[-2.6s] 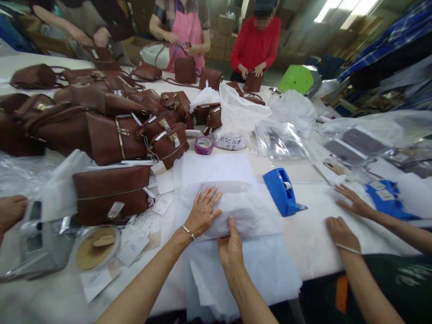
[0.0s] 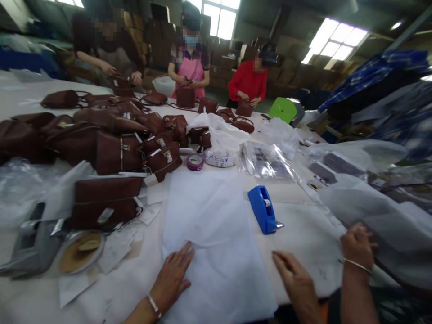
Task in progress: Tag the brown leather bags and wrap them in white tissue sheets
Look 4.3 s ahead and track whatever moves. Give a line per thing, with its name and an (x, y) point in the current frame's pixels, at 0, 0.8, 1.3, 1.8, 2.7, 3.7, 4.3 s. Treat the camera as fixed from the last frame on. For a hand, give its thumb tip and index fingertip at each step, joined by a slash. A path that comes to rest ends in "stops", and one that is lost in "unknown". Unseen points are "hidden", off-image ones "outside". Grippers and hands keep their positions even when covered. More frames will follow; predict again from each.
bag wrapped in white tissue: (385, 221) (385, 221) (317, 239) (310, 250) stops
large white tissue sheet: (213, 248) (199, 231) (202, 230) (202, 230) (206, 241) (204, 203) (197, 199)

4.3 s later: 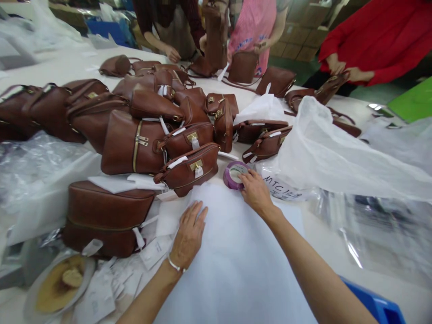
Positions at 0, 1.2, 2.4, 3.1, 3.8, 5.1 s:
purple tape roll: (236, 176) (229, 204) (233, 205) stops
brown leather bag: (192, 169) (192, 169) (302, 293) outside outside outside
small white padding sheet: (169, 216) (169, 216) (169, 216) (172, 215) (249, 317) (238, 319)
left hand: (202, 222)/(208, 209) (206, 213)/(212, 198) outside/(213, 316) (159, 246)/(175, 231) outside/(231, 319) outside
right hand: (244, 187)/(237, 176) (229, 211)/(228, 200) outside outside outside outside

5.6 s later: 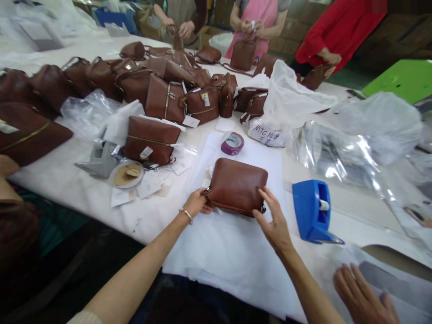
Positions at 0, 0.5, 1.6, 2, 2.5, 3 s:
brown leather bag: (237, 186) (238, 190) (236, 195) (234, 196) (230, 192) (229, 188)
left hand: (213, 194)/(212, 195) (208, 188)/(212, 188) (206, 173)/(208, 168) (209, 176)/(211, 166) (188, 173)/(189, 169) (242, 183)/(246, 172)
right hand: (258, 208)/(261, 190) (253, 195)/(252, 190) (251, 197)/(251, 196) (251, 198)/(265, 190) (218, 192)/(217, 176) (223, 192)/(221, 177)

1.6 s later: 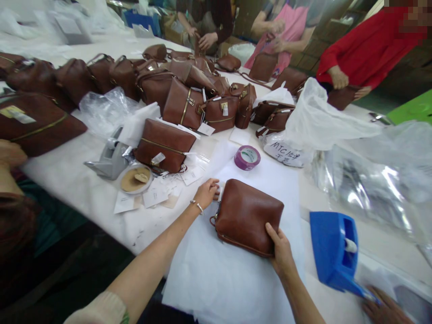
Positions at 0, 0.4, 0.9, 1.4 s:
left hand: (217, 187)/(219, 182) (220, 190)/(222, 179) (197, 184)/(199, 181) (260, 208)/(264, 195)
right hand: (267, 224)/(264, 220) (268, 225)/(282, 217) (229, 213)/(231, 194) (236, 213)/(235, 196)

